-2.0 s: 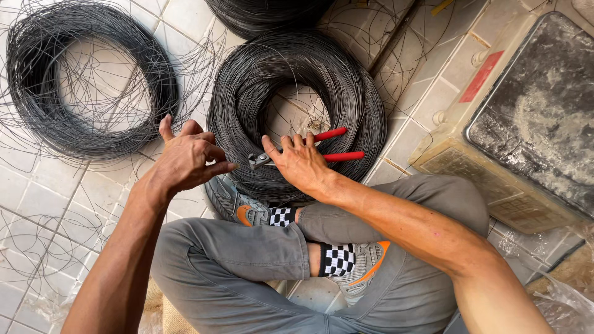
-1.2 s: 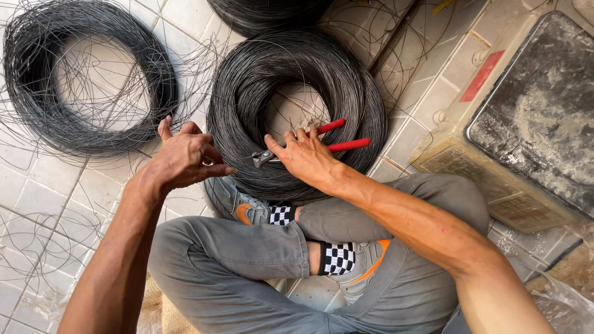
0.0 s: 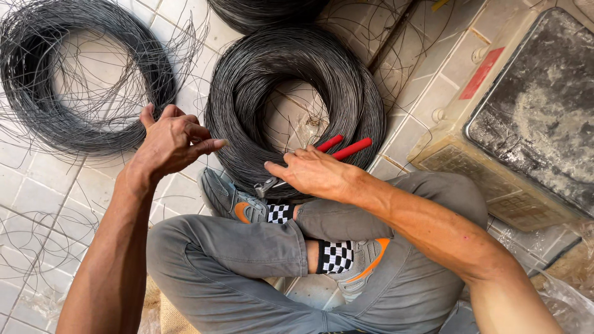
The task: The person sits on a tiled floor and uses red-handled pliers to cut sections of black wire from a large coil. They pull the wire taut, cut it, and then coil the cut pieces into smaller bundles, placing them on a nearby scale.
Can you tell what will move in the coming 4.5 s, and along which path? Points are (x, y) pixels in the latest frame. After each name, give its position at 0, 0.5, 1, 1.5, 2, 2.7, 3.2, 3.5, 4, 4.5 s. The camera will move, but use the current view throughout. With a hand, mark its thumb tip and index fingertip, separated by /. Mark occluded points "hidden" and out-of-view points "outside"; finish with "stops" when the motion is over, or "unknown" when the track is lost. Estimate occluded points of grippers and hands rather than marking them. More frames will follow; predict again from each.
red-handled pliers: (308, 167) (303, 173) (297, 109) (291, 120) (289, 126) (297, 138) (294, 126) (278, 122) (279, 118) (296, 123)
tangle of loose black wire strands: (97, 82) (97, 82) (97, 82) (97, 82) (55, 72) outside (3, 55) (5, 69) (15, 74) (23, 72)
left hand: (225, 142)/(207, 153) (221, 134)/(203, 145) (205, 131)/(180, 124) (188, 139)/(121, 92) (147, 121)/(106, 109) (37, 42)/(15, 51) (72, 106)/(60, 142) (96, 131)/(80, 142) (91, 137)/(87, 146) (98, 105)/(87, 128)
right hand: (292, 171)/(268, 164) (285, 176)/(282, 179) (294, 106)/(281, 94) (298, 124)/(281, 104) (298, 132)/(277, 114) (301, 143)/(277, 123) (293, 128)/(272, 109) (263, 124)/(265, 119) (270, 124)/(274, 126) (271, 125)/(270, 117)

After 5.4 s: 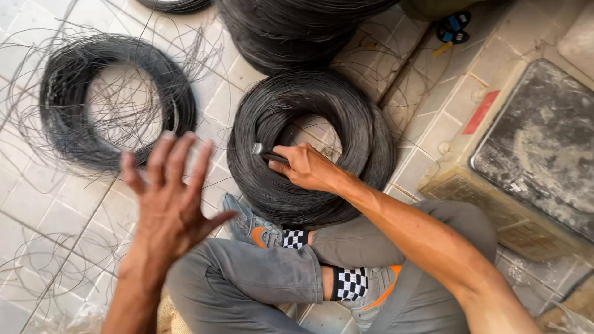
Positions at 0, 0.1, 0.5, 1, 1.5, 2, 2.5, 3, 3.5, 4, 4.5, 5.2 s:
red-handled pliers: (283, 160) (291, 163) (321, 153) (332, 174) (322, 176) (325, 147) (323, 158) (317, 164) (327, 155) (369, 128) (396, 115) (414, 105)
tangle of loose black wire strands: (97, 107) (97, 107) (97, 107) (97, 107) (97, 107) (97, 107) (102, 103) (52, 73) (104, 99) (129, 85) stops
left hand: (233, 208)/(209, 141) (266, 203)/(259, 160) (279, 158)/(278, 164) (281, 167)/(279, 175) (270, 160)/(267, 169) (201, 167)/(186, 114) (164, 172)/(126, 114) (54, 68)/(63, 98) (119, 85)/(112, 104) (226, 123)/(213, 103) (332, 146)/(300, 124) (299, 152)/(286, 149)
right hand: (270, 165)/(279, 169) (276, 167)/(286, 174) (309, 156)/(296, 149) (314, 172)/(300, 163) (292, 174)/(310, 180) (305, 145)/(325, 164) (306, 160)/(330, 166) (303, 166)/(330, 170) (310, 155)/(324, 159) (343, 115)/(348, 137) (372, 92)/(372, 120) (389, 80)/(387, 106)

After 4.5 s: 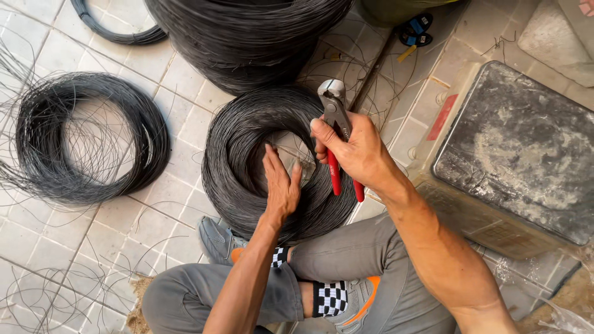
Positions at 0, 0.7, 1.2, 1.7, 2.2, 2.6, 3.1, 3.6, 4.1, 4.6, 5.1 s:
red-handled pliers: (340, 137) (389, 118) (455, 126) (447, 110) (418, 111) (379, 125) (347, 170) (357, 189) stops
bundle of black wire loops: hidden hidden hidden hidden hidden hidden hidden (271, 155) (273, 153) (264, 151) (229, 177)
left hand: (300, 164)/(267, 144) (279, 167)/(266, 165) (321, 200)/(287, 155) (271, 184)/(270, 193) (285, 187)/(288, 169) (316, 201)/(303, 183) (327, 202)/(308, 183) (318, 193)/(307, 186) (319, 199)/(306, 184) (311, 209)/(297, 200) (307, 226)/(293, 231)
right hand: (314, 117)/(319, 143) (327, 105)/(331, 129) (335, 97)/(338, 125) (335, 94)/(340, 125) (338, 94)/(341, 115) (347, 103)/(358, 106) (325, 145)/(351, 137) (329, 137)/(336, 127) (317, 137)/(330, 121) (293, 142)/(303, 138) (270, 189)/(282, 195)

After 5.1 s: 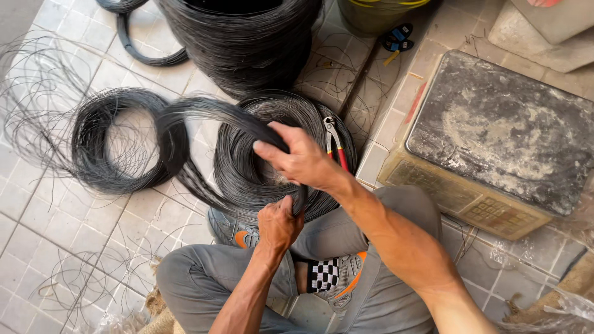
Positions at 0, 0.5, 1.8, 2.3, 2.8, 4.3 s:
bundle of black wire loops: (232, 156) (217, 118) (232, 148) (210, 162) (205, 167) (238, 146)
left hand: (304, 208)/(291, 211) (308, 237)/(267, 193) (152, 187)/(172, 217) (146, 226)/(170, 261) (133, 228)/(156, 260) (154, 192)/(177, 222)
right hand: (255, 146)/(265, 153) (325, 112)/(319, 141) (297, 119)/(309, 124) (280, 135)/(287, 118) (285, 156)/(288, 161) (302, 105)/(303, 109)

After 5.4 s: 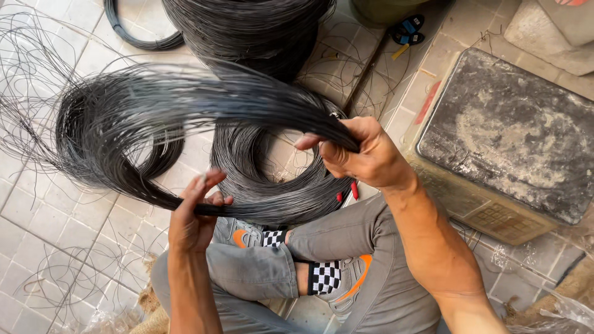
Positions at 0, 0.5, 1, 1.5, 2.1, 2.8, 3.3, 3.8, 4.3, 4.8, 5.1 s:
bundle of black wire loops: (223, 144) (239, 127) (268, 136) (232, 117) (248, 130) (260, 129) (223, 140) (223, 153) (234, 128) (221, 138) (224, 137)
left hand: (201, 182)/(213, 171) (209, 177)/(221, 190) (214, 229)/(199, 231) (177, 162)/(173, 161) (227, 162)/(243, 184) (198, 203)/(216, 218) (160, 195)/(191, 220) (181, 184)/(196, 199) (157, 180)/(167, 175) (164, 239)/(171, 267) (141, 206)/(161, 238)
right hand: (319, 148)/(302, 144) (326, 103)/(311, 100) (316, 102)/(320, 94) (316, 101)/(312, 91) (307, 116)/(310, 116) (326, 89)/(316, 95) (298, 116)/(306, 117) (304, 144)/(308, 141) (314, 95)/(318, 107) (304, 109)/(303, 110) (318, 107)/(305, 80)

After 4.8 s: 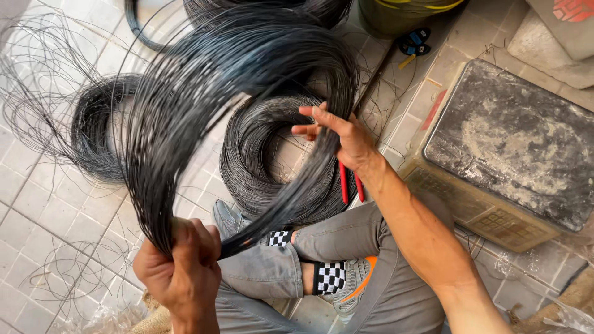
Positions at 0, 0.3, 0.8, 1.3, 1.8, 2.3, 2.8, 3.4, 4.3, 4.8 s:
bundle of black wire loops: (239, 135) (241, 133) (242, 133) (248, 134) (259, 137) (252, 148) (262, 142) (281, 134) (282, 160) (225, 157)
left hand: (185, 225)/(190, 252) (162, 196)/(178, 227) (193, 206)/(204, 199) (184, 197)/(130, 169) (194, 177)/(199, 194) (192, 212)/(193, 253) (156, 222)/(173, 264) (216, 158)/(214, 189) (289, 202)/(289, 225) (243, 194)/(253, 221)
right hand: (316, 111)/(315, 112) (330, 108)/(319, 84) (343, 132)/(334, 123) (341, 107)/(334, 101) (338, 97)/(332, 101) (333, 110)/(317, 105) (315, 124)/(303, 130) (332, 120)/(321, 122) (272, 162)/(285, 177) (279, 138)/(277, 121)

